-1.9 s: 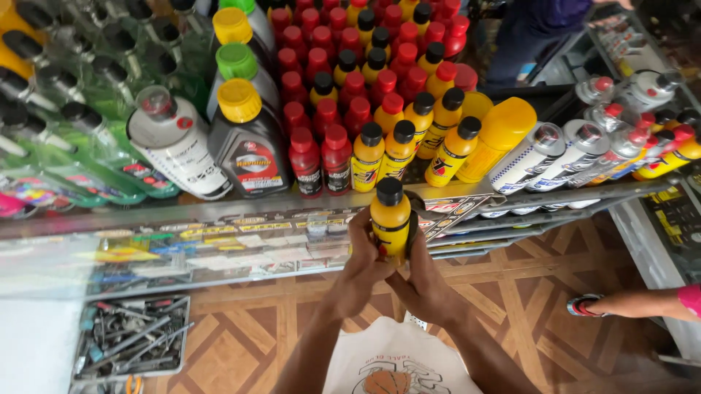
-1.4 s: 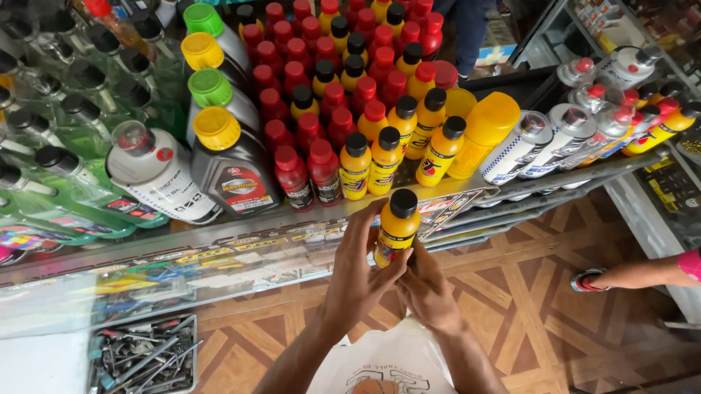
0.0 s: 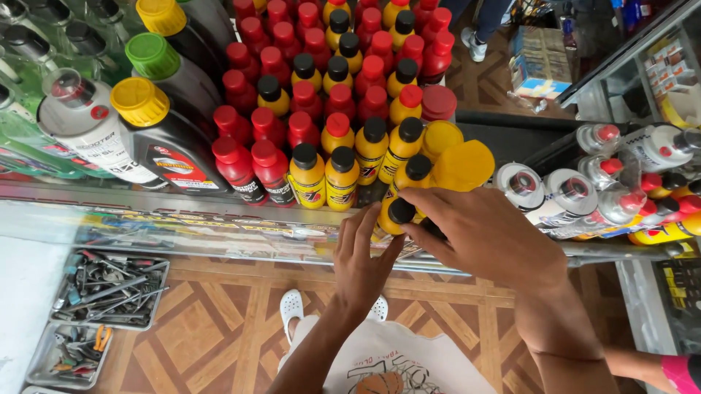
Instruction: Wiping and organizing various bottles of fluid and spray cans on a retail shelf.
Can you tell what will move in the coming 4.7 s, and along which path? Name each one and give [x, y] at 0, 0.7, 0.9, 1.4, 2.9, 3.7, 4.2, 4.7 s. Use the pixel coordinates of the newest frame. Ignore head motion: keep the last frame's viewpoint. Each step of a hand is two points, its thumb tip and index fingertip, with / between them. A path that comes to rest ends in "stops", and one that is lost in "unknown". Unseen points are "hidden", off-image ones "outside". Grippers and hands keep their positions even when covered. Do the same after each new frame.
yellow bottle with black cap: [395, 214] [384, 201] [383, 197] [380, 188] stops
yellow bottle with black cap: [370, 148] [370, 148] [370, 148] [370, 148] [384, 135] [392, 232] [329, 283] [245, 318]
dark cleaning rag: [434, 229] [404, 238] [401, 231] [391, 225] [430, 177] [465, 217] [352, 304] outside
left hand: [398, 234]/[378, 206] [383, 228]/[362, 204] [379, 223]/[361, 202] [376, 218]/[360, 196] [369, 221]/[360, 199] [392, 264]/[389, 213] [328, 326]/[322, 283] [190, 378]/[227, 310]
right hand: [411, 227]/[408, 191] [400, 205]/[398, 175] [397, 203]/[396, 171] [389, 188]/[390, 162] [406, 126]/[379, 95] [476, 251]/[526, 192] [350, 331]/[354, 293] outside/[242, 379]

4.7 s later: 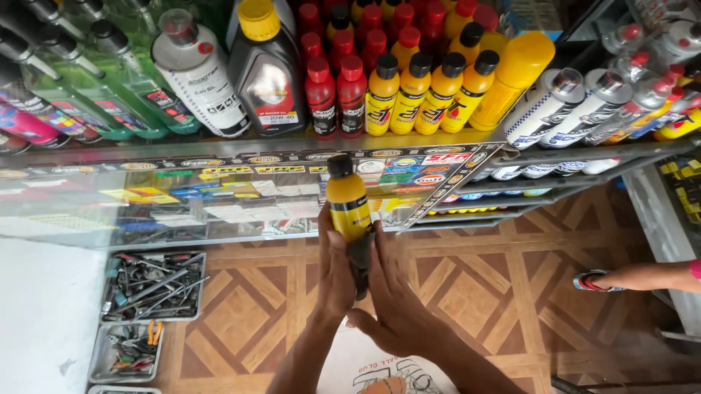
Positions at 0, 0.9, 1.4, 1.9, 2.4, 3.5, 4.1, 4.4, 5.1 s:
yellow bottle with black cap: [349, 208] [348, 210] [388, 188] [446, 182] [489, 190] [326, 181] [282, 179] [265, 192] [303, 177]
dark cleaning rag: [359, 260] [366, 241] [405, 204] [466, 196] [510, 191] [351, 194] [300, 162] [288, 194] [377, 201]
left hand: [331, 236]/[338, 196] [332, 228]/[342, 202] [396, 211]/[377, 181] [450, 208]/[437, 177] [504, 211]/[481, 180] [342, 192]/[335, 177] [285, 185]/[296, 163] [264, 198]/[269, 175] [316, 168]/[313, 158]
right hand: [351, 310]/[369, 240] [348, 297]/[368, 239] [381, 252]/[404, 191] [468, 222]/[467, 160] [506, 203]/[504, 165] [342, 231]/[346, 169] [288, 185]/[295, 139] [274, 214]/[276, 173] [385, 214]/[376, 209]

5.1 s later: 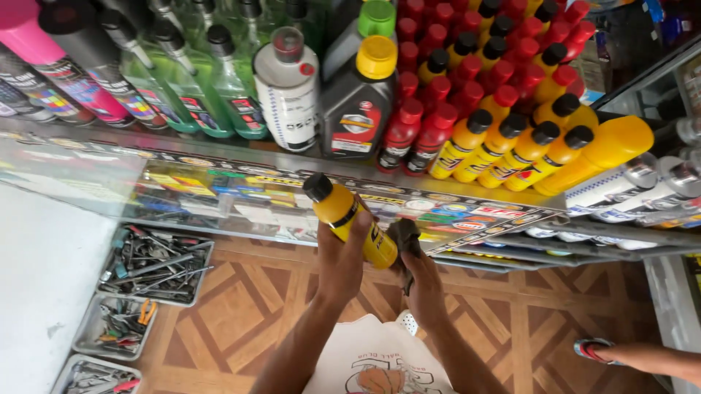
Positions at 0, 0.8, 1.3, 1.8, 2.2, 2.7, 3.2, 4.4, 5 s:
yellow bottle with black cap: [350, 222] [523, 265] [525, 249] [501, 248] [436, 223] [418, 207] [414, 204] [483, 211] [510, 203]
dark cleaning rag: [404, 243] [535, 222] [545, 227] [520, 202] [476, 196] [456, 189] [454, 189] hidden hidden
left hand: [366, 217]/[361, 202] [554, 270]/[522, 214] [546, 266]/[511, 234] [498, 218]/[506, 235] [436, 211]/[438, 203] [422, 219]/[427, 178] [414, 230]/[424, 191] [488, 225]/[486, 188] [514, 224]/[510, 184]
right hand: [412, 260]/[401, 250] [537, 243]/[510, 218] [545, 271]/[521, 219] [543, 220]/[500, 207] [471, 201]/[474, 184] [443, 203]/[447, 164] [427, 198]/[432, 172] unknown

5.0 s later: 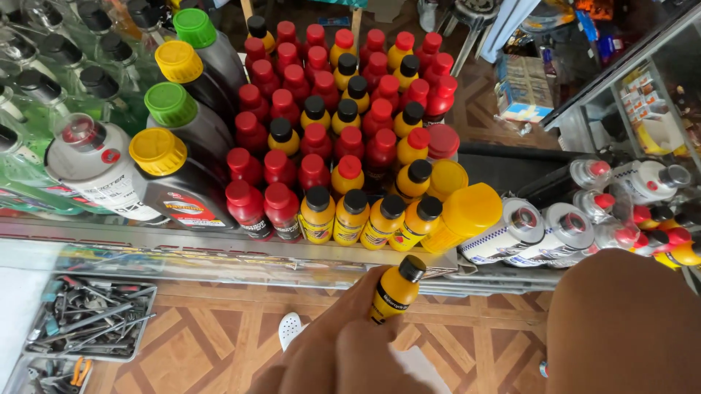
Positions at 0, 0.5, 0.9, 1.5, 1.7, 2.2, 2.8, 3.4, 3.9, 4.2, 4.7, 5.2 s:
yellow bottle with black cap: [394, 291] [404, 273] [426, 140] [382, 179] stops
red bottle with black label: [380, 151] [380, 151] hidden hidden hidden [378, 117] [399, 128] [420, 230] [386, 235] [354, 233] [349, 223] [349, 231]
dark cleaning rag: hidden [453, 212] [482, 94] [395, 161] [392, 171] [395, 141] [430, 108] [478, 199] [415, 233] [366, 290] [360, 269] [371, 257]
left hand: [392, 320]/[393, 269] [405, 310]/[418, 230] [435, 175]/[444, 107] [373, 173]/[375, 121] [369, 178]/[375, 136] [364, 299]/[354, 273] [371, 336]/[363, 324] [407, 278]/[409, 222] [342, 306]/[361, 229] [340, 279]/[340, 221] [336, 262]/[339, 221] [347, 265]/[338, 217]

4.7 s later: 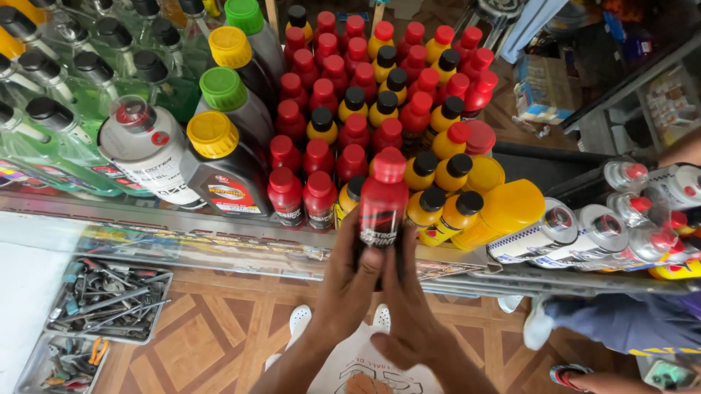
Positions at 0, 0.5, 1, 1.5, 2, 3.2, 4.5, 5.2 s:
red bottle with black label: [382, 210] [383, 218] [383, 220] [379, 208] [340, 237] [418, 284] [504, 48] [423, 125]
dark cleaning rag: [399, 254] [413, 241] [398, 243] [385, 245] [373, 246] [448, 242] hidden [459, 97]
left hand: [375, 246]/[376, 207] [387, 249]/[378, 202] [381, 251]/[367, 205] [372, 232]/[366, 191] [370, 254]/[335, 212] [425, 319]/[416, 278] [562, 60]/outside [420, 107]/[430, 41]
right hand: [381, 334]/[392, 249] [385, 315]/[403, 226] [383, 300]/[405, 211] [381, 314]/[396, 219] [359, 297]/[373, 227] [436, 307]/[445, 212] outside/[591, 10] [446, 116]/[434, 96]

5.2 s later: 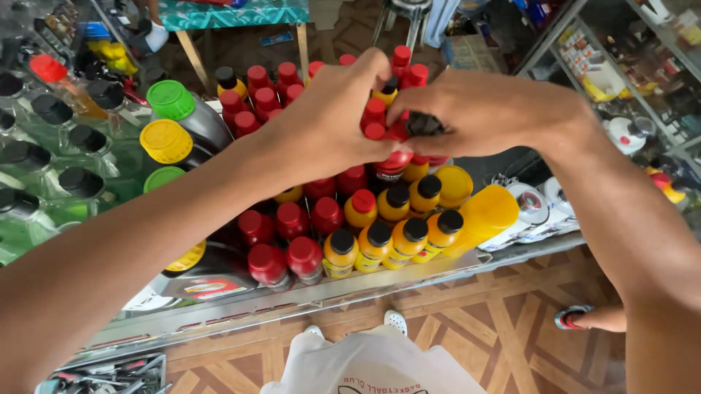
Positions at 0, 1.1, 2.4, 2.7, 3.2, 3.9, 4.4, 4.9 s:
red bottle with black label: [392, 153] [399, 171] stops
red bottle with black and yellow label: [373, 114] [400, 120] [449, 308] [380, 345] [317, 387] [382, 368] [463, 300] [478, 280]
dark cleaning rag: [424, 125] [409, 90] [494, 375] outside outside hidden hidden hidden
left hand: [391, 148]/[384, 85] [433, 371]/[433, 349] [468, 344]/[418, 286] [384, 375]/[355, 325] outside/[312, 365] [382, 393]/[361, 336] [450, 326]/[429, 284] [488, 311]/[446, 276]
right hand: [416, 146]/[398, 129] [407, 108]/[407, 81] outside/[483, 316] outside/[415, 361] outside outside/[398, 365] outside/[495, 302] [554, 391]/[519, 295]

